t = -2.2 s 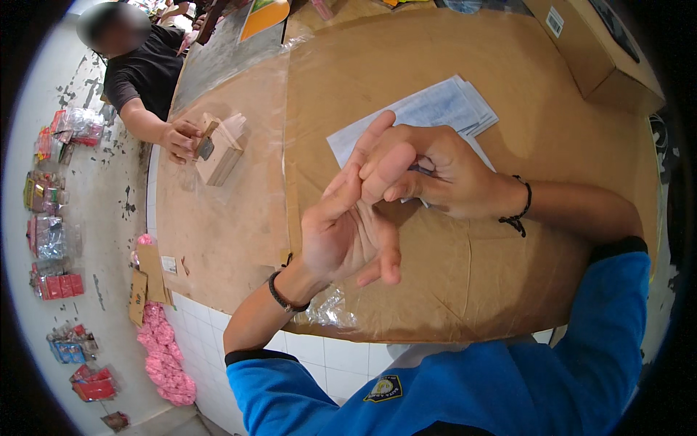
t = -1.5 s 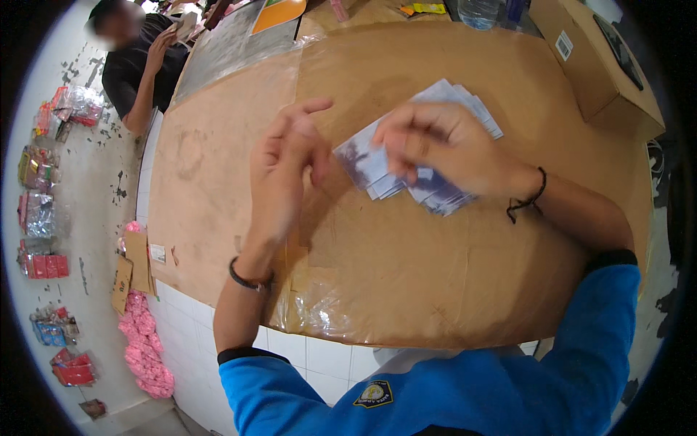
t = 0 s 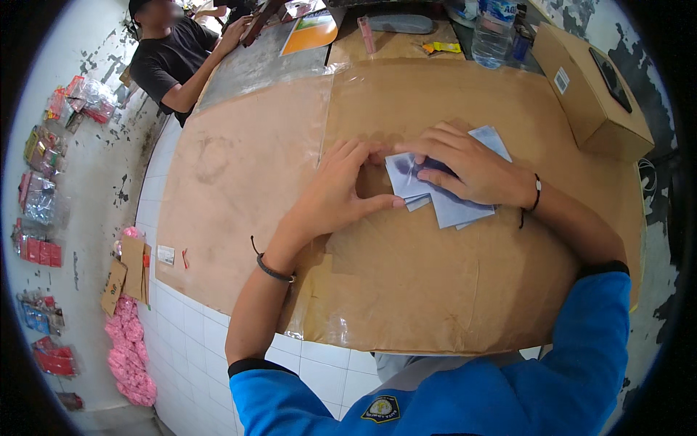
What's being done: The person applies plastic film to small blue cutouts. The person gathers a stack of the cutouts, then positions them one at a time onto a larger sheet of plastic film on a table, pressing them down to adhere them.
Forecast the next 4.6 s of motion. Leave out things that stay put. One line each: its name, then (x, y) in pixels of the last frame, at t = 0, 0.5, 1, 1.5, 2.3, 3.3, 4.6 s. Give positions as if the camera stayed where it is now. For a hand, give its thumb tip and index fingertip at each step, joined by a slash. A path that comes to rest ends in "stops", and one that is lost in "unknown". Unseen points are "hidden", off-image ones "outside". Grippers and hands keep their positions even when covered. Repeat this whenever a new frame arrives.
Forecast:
stack of blue T-shaped cutouts: (449, 192) (449, 194) (449, 196) (446, 198) (447, 197) (447, 197) (438, 182)
left hand: (399, 212)/(385, 148) (274, 256)/(324, 82) (342, 321)/(314, 260) (380, 293)/(341, 250) (391, 214)/(372, 207) (385, 221)/(381, 254) (404, 207)/(395, 155)
right hand: (424, 181)/(413, 169) (428, 182)/(427, 175) (429, 181)/(426, 175) (431, 180)/(428, 174) (429, 181)/(425, 173) (426, 181)/(425, 175) (441, 126)/(436, 124)

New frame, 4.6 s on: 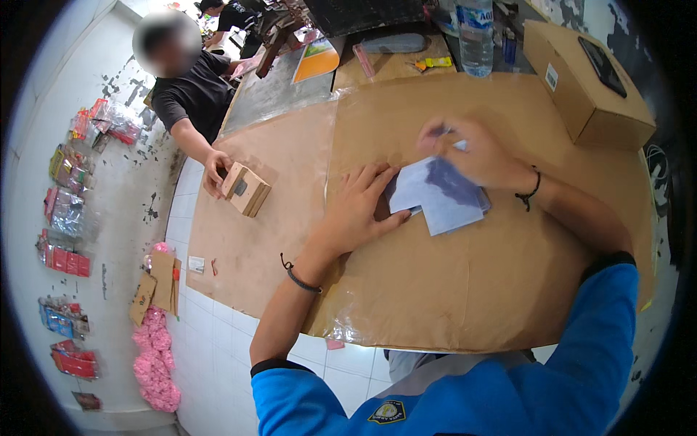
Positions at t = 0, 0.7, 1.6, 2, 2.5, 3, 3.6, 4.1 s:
clear plastic film strip: (444, 137) (316, 176) (262, 200) (252, 191) (252, 190) (251, 190) (257, 179) (257, 179)
left hand: (406, 216)/(395, 169) (316, 165)/(327, 161) (244, 213)/(251, 228) (238, 211)/(245, 223) (235, 211)/(244, 220) (235, 210)/(243, 220) (228, 205)/(238, 211) (204, 200)/(203, 199)
right hand: (428, 140)/(425, 138) (330, 178)/(276, 130) (268, 161)/(285, 161) (263, 154)/(278, 158) (263, 153)/(276, 158) (262, 148)/(276, 156) outside (428, 171)/(425, 156)

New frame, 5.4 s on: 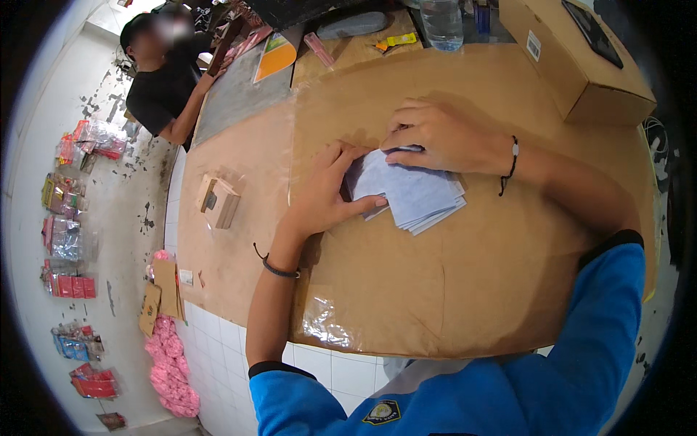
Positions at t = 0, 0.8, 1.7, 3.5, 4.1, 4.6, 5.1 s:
stack of blue T-shaped cutouts: (412, 190) (411, 187) (411, 188) (410, 189) (411, 188) (405, 193) (401, 178)
left hand: (384, 203)/(368, 153) (385, 202)/(374, 147) (388, 201)/(373, 151) (390, 204)/(374, 154) (388, 210)/(368, 149) (364, 218)/(370, 167) (376, 211)/(363, 135)
right hand: (396, 163)/(390, 148) (396, 166)/(387, 147) (398, 163)/(390, 147) (402, 169)/(390, 151) (403, 174)/(401, 160) (404, 183)/(414, 165) (412, 158)/(401, 126)

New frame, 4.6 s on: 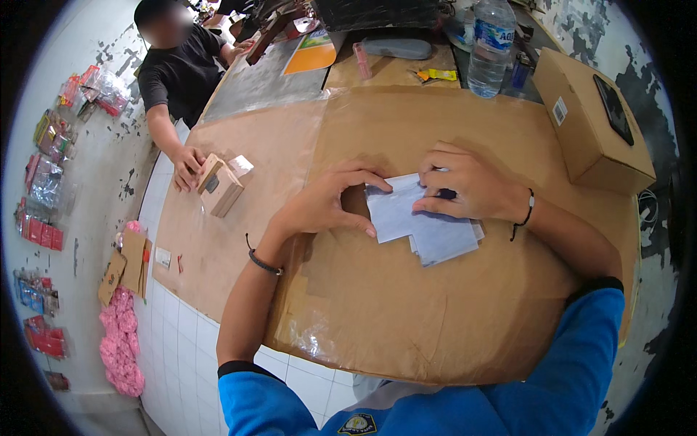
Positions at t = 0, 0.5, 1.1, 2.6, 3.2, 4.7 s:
stack of blue T-shaped cutouts: (423, 221) (424, 207) (411, 192) (395, 198) (401, 196) (404, 184)
left hand: (373, 238)/(389, 189) (387, 233)/(393, 156) (366, 211)/(365, 163) (350, 233)/(360, 167) (335, 207)/(343, 173) (361, 210)/(361, 158)
right hand: (422, 211)/(434, 196) (435, 190)/(430, 156) (450, 210)/(427, 141) (455, 210)/(432, 151) (473, 203)/(444, 153) (459, 184)/(432, 141)

